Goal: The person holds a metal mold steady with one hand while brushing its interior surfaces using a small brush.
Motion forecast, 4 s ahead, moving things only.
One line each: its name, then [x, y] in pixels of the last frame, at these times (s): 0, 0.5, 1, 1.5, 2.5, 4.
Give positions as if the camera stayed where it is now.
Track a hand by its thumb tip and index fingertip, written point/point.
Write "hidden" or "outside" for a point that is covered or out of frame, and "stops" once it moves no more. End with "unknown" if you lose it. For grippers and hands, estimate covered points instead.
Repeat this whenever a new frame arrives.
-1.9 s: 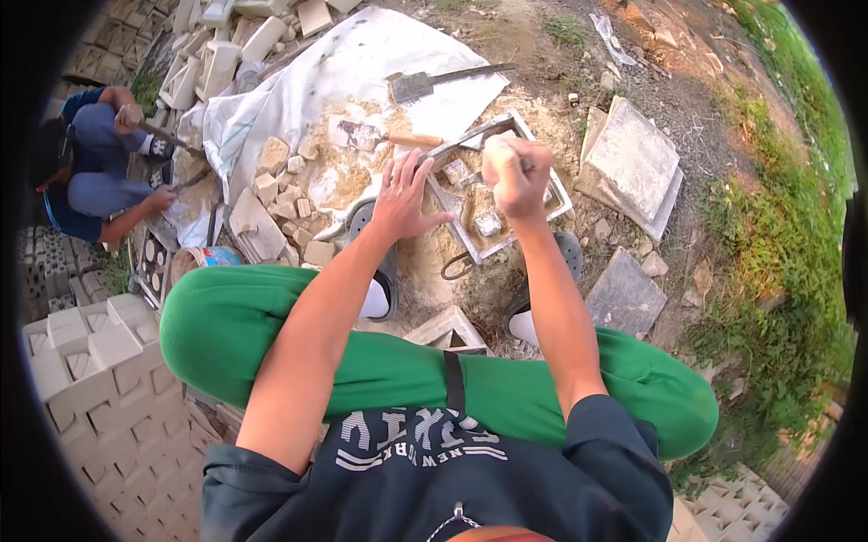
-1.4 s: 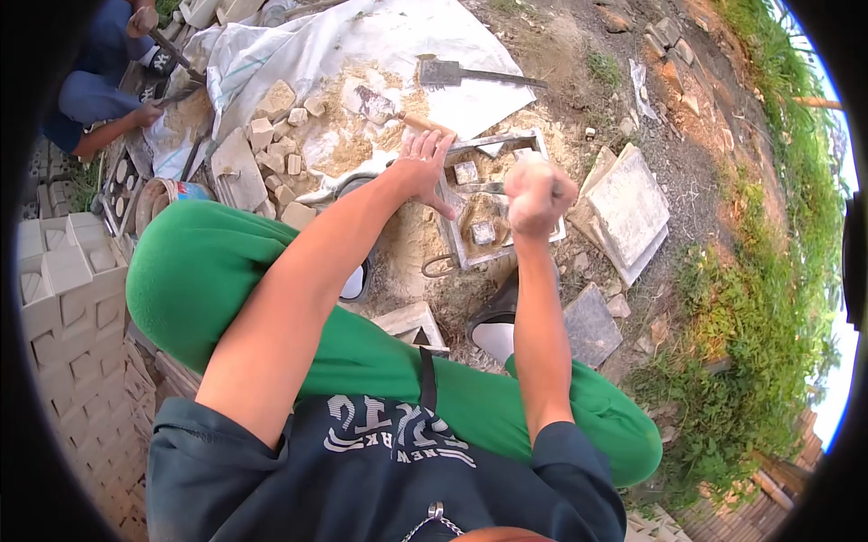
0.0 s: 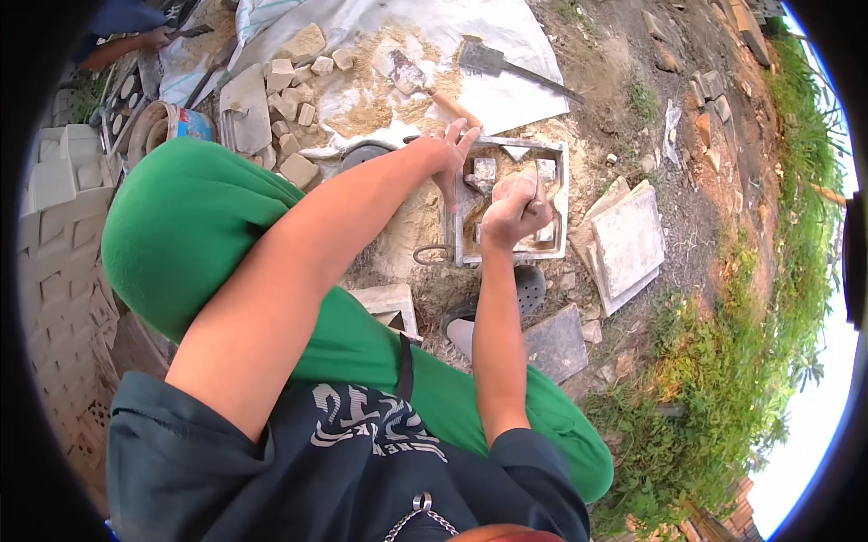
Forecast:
wooden-handled scraper with green collar: [519, 205] [559, 196] [557, 197] [556, 196] [558, 196] [519, 164]
right hand: [526, 174]/[507, 191] [601, 162]/[580, 210] [604, 162]/[579, 207] [588, 159]/[566, 200] [608, 174]/[579, 213] [513, 134]/[499, 163]

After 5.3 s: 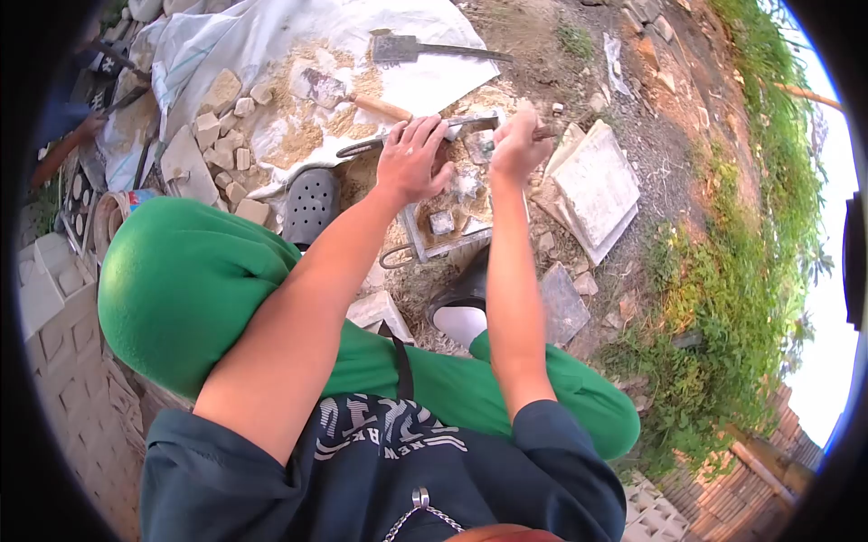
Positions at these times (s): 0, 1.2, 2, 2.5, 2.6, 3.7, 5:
wooden-handled scraper with green collar: [513, 138] [586, 233] [550, 162] [550, 139] [521, 150] [513, 142] [570, 125]
left hand: [450, 164]/[443, 122] [465, 237]/[472, 185] [457, 200]/[461, 152] [457, 181]/[438, 125] [458, 181]/[439, 125] [455, 175]/[435, 120] [456, 179]/[440, 126]
right hand: [535, 101]/[516, 138] [634, 204]/[608, 227] [598, 124]/[563, 155] [607, 101]/[567, 130] [554, 118]/[525, 145] [542, 110]/[520, 139] [599, 86]/[582, 114]

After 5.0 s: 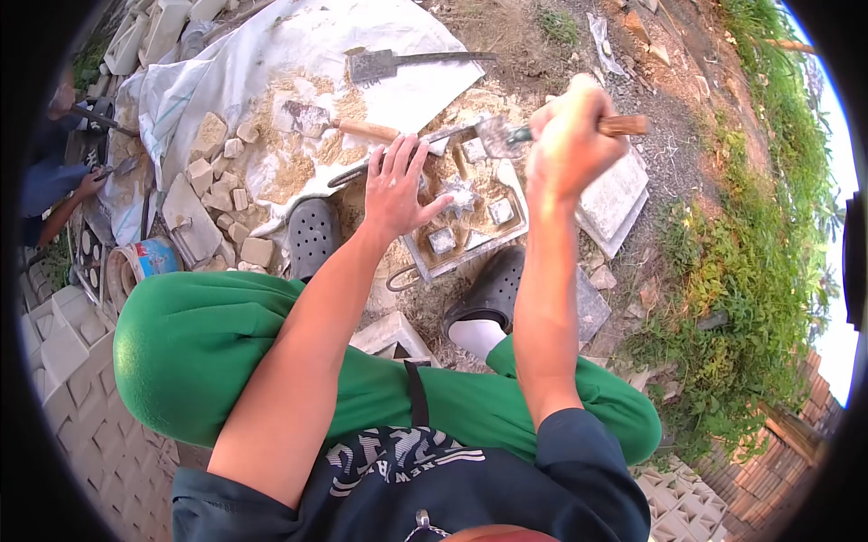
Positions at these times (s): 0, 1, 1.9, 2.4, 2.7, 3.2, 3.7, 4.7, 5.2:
wooden-handled scraper with green collar: [549, 131] [543, 133] [529, 133] [515, 138] [497, 154] [568, 135] [543, 131] [489, 154] [475, 168]
right hand: [576, 81]/[560, 118] [578, 81]/[576, 143] [508, 102]/[515, 142] [493, 116]/[502, 147] [474, 139]/[483, 163] [577, 105]/[582, 153] [550, 92]/[561, 135] [474, 135]/[485, 160] [450, 149]/[463, 170]

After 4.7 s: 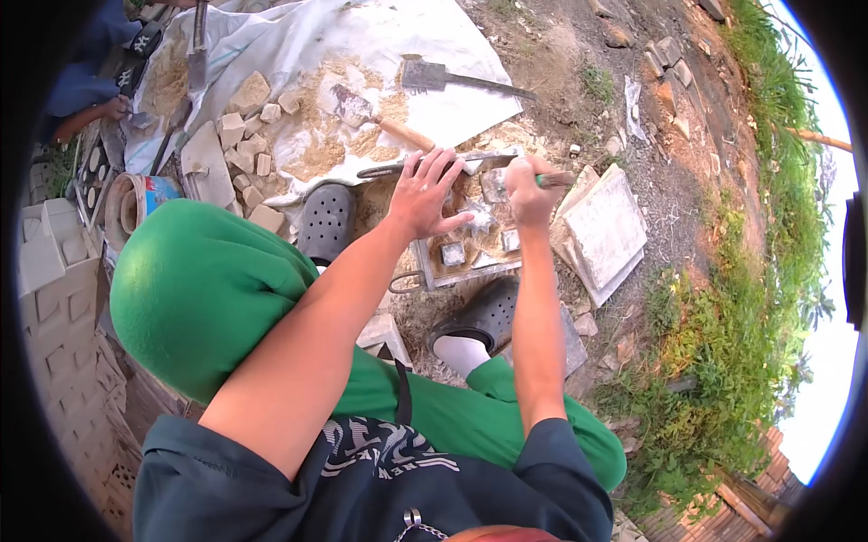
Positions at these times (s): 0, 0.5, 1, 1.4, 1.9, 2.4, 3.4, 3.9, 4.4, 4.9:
wooden-handled scraper with green collar: [523, 183] [506, 193] [588, 243] [607, 299] [556, 227] [569, 222] [553, 212] [578, 218] [605, 221] [576, 232]
left hand: [472, 214]/[460, 159] [470, 218]/[459, 162] [476, 229]/[470, 188] [500, 232]/[488, 181] [478, 247]/[493, 194] [489, 233]/[502, 181] [488, 231]/[494, 178] [486, 231]/[488, 185] [486, 226]/[491, 191] [499, 205]/[493, 203]
right hand: [515, 163]/[519, 188] [489, 170]/[495, 192] [625, 215]/[603, 249] [653, 277]/[626, 303] [566, 197]/[543, 215] [595, 183]/[577, 219] [574, 188]/[559, 215] [615, 191]/[594, 223] [664, 197]/[642, 229] [621, 217]/[598, 248]

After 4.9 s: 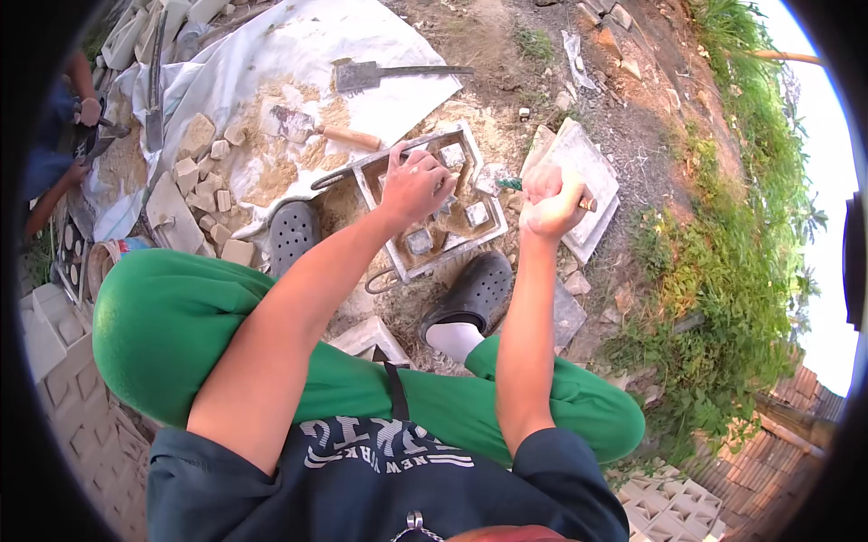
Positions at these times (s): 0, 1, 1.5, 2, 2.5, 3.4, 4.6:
wooden-handled scraper with green collar: [529, 188] [544, 173] [546, 163] [535, 171] [498, 183] [498, 193] [510, 196]
left hand: [452, 183]/[446, 182] [433, 199]/[424, 148] stops
right hand: [571, 162]/[555, 199] [598, 133]/[576, 175] [595, 123]/[580, 162] [579, 143]/[568, 184] [533, 153]/[523, 188] [502, 167]/[501, 198] [504, 173]/[499, 198]

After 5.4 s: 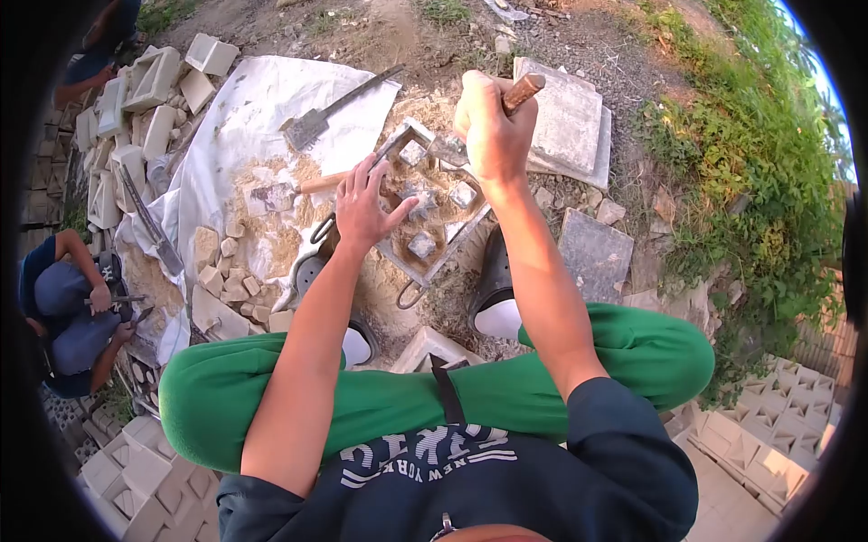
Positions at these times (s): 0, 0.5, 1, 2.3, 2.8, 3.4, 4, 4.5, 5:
wooden-handled scraper with green collar: [486, 125] [468, 151] [476, 150] [457, 149] [433, 157] [447, 157] [446, 153] [407, 157] [406, 172]
right hand: [468, 80]/[473, 124] [444, 125]/[451, 156] [459, 128]/[467, 161] [451, 126]/[465, 156] [429, 99]/[454, 135] [455, 108]/[473, 146] [460, 96]/[477, 136] [409, 112]/[429, 145] [405, 124]/[422, 155]

